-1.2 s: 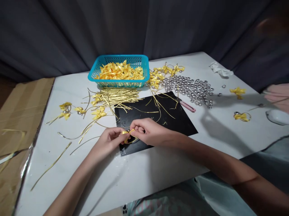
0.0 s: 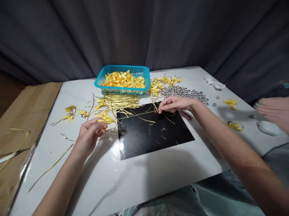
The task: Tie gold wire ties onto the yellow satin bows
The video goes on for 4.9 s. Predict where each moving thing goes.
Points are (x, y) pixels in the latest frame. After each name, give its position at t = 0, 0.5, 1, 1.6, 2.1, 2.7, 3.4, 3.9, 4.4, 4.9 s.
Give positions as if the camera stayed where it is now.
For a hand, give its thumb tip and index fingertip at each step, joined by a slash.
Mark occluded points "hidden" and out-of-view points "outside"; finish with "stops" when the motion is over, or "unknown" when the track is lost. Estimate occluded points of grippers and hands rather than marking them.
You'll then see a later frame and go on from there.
yellow satin bow: (105, 121) (125, 136) (118, 126) (100, 120) (94, 119) (85, 112) (121, 125) (108, 118) stops
gold wire tie: (133, 115) (134, 111) (121, 115) (122, 113) (124, 120) (120, 128) (123, 131) (131, 139) (140, 136) (140, 138)
left hand: (106, 123)/(104, 128) (125, 136)/(122, 144) (119, 128)/(119, 135) (102, 123)/(101, 129) (92, 121)/(89, 128) (86, 115)/(84, 121) (121, 126)/(122, 132) (109, 119)/(110, 124) (108, 119)/(109, 123) (110, 119)/(111, 124)
right hand: (161, 110)/(161, 114) (138, 84)/(138, 86) (128, 105)/(131, 105) (139, 109)/(142, 106) (146, 121)/(149, 120) (145, 135)/(147, 135) (130, 125)/(133, 130) (158, 158)/(158, 167) (172, 156)/(174, 161) (168, 156)/(175, 159)

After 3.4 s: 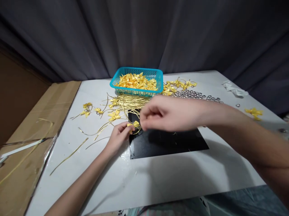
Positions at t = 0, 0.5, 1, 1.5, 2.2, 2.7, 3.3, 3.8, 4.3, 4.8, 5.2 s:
yellow satin bow: (133, 125) (122, 117) (121, 118) (123, 118) (134, 126) (134, 128) (135, 128) (136, 130) stops
gold wire tie: (137, 131) (143, 140) (152, 138) (153, 139) (144, 143) (139, 144) (139, 146) stops
left hand: (134, 127)/(134, 132) (123, 119)/(123, 123) (121, 118)/(122, 122) (124, 118)/(124, 123) (133, 128)/(132, 134) (132, 129)/(132, 136) (134, 130)/(133, 138) stops
right hand: (147, 126)/(149, 131) (170, 163)/(170, 172) (186, 163)/(188, 168) (184, 161)/(191, 165) (155, 133)/(150, 135) (148, 137)/(143, 139) (149, 137)/(143, 140) (148, 138)/(144, 144) (148, 139)/(147, 148) (150, 140)/(151, 151) (149, 140)/(144, 145)

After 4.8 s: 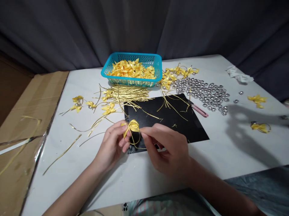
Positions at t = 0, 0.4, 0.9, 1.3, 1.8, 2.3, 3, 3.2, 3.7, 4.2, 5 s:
gold wire tie: (136, 145) (136, 145) (135, 147) (135, 145) (135, 145) (136, 145) (140, 136) (141, 137) (140, 135) (140, 133) (142, 139)
left hand: (129, 125)/(128, 136) (128, 125)/(126, 136) (128, 125)/(124, 138) (127, 126)/(125, 136) (127, 126)/(124, 138) (127, 124)/(127, 134) (134, 129)/(134, 137) (133, 129)/(135, 136) (133, 128)/(135, 137) (131, 125)/(134, 134) (133, 125)/(135, 135)
right hand: (148, 136)/(148, 148) (146, 136)/(141, 141) (145, 139)/(140, 142) (146, 138)/(140, 141) (145, 138)/(139, 142) (147, 138)/(142, 140) (139, 125)/(140, 127) (137, 124)/(138, 125) (138, 124)/(141, 126) (143, 123)/(140, 125) (150, 132)/(145, 132)

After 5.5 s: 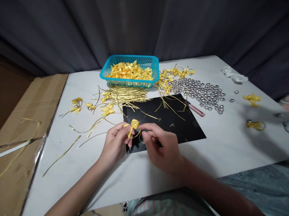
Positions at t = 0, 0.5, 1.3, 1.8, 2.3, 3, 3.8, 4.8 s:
yellow satin bow: (133, 125) (129, 121) (132, 123) (134, 125) (133, 128) (134, 128) (138, 127) (142, 132)
gold wire tie: (140, 139) (154, 133) (138, 133) (137, 136) (137, 138) (137, 138) (142, 135) (146, 147)
left hand: (131, 125)/(133, 134) (128, 121)/(130, 129) (129, 124)/(132, 133) (131, 126)/(133, 136) (131, 126)/(133, 136) (131, 126)/(132, 137) (138, 125)/(136, 136) (143, 128)/(142, 141)
right hand: (143, 134)/(137, 131) (197, 117)/(193, 124) (146, 129)/(144, 130) (143, 134)/(142, 138) (144, 133)/(141, 138) (144, 134)/(139, 138) (175, 105)/(176, 109) (211, 80)/(206, 79)

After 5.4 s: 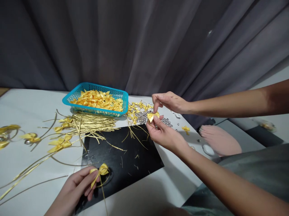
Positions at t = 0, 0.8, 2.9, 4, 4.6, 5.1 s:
yellow satin bow: (101, 171) (101, 170) (100, 170) (98, 169) (96, 163) (90, 158)
gold wire tie: (103, 193) (104, 194) (103, 182) (101, 179) (100, 178) (103, 190)
left hand: (103, 168)/(100, 184) (103, 167)/(100, 183) (101, 167)/(95, 184) (100, 165)/(94, 179) (94, 162)/(94, 173) (88, 158)/(90, 165)
right hand: (152, 122)/(161, 116) (156, 123)/(147, 125) (116, 152)/(103, 154) (114, 157)/(103, 154) (111, 176)/(107, 183) (161, 122)/(156, 129)

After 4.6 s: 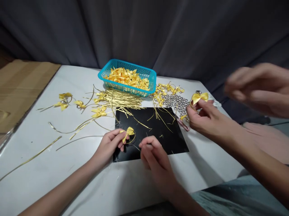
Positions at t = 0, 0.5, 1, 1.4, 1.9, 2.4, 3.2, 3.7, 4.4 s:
yellow satin bow: (128, 133) (123, 128) (129, 134) (130, 135) (130, 134) (130, 135) stops
gold wire tie: (133, 145) (137, 154) (132, 149) (132, 145) stops
left hand: (127, 131)/(127, 140) (122, 127)/(123, 133) (127, 132)/(126, 142) (127, 134)/(126, 144) (128, 134)/(127, 144) (128, 134)/(127, 143) (128, 135)/(125, 144) (127, 134)/(125, 144) (130, 135)/(126, 145)
right hand: (144, 145)/(140, 150) (209, 103)/(198, 111) (139, 140)/(138, 143) (137, 141)/(135, 146) (138, 141)/(136, 146) (137, 141)/(136, 146) (137, 142)/(134, 146) (137, 142)/(134, 145) (138, 144)/(131, 143)

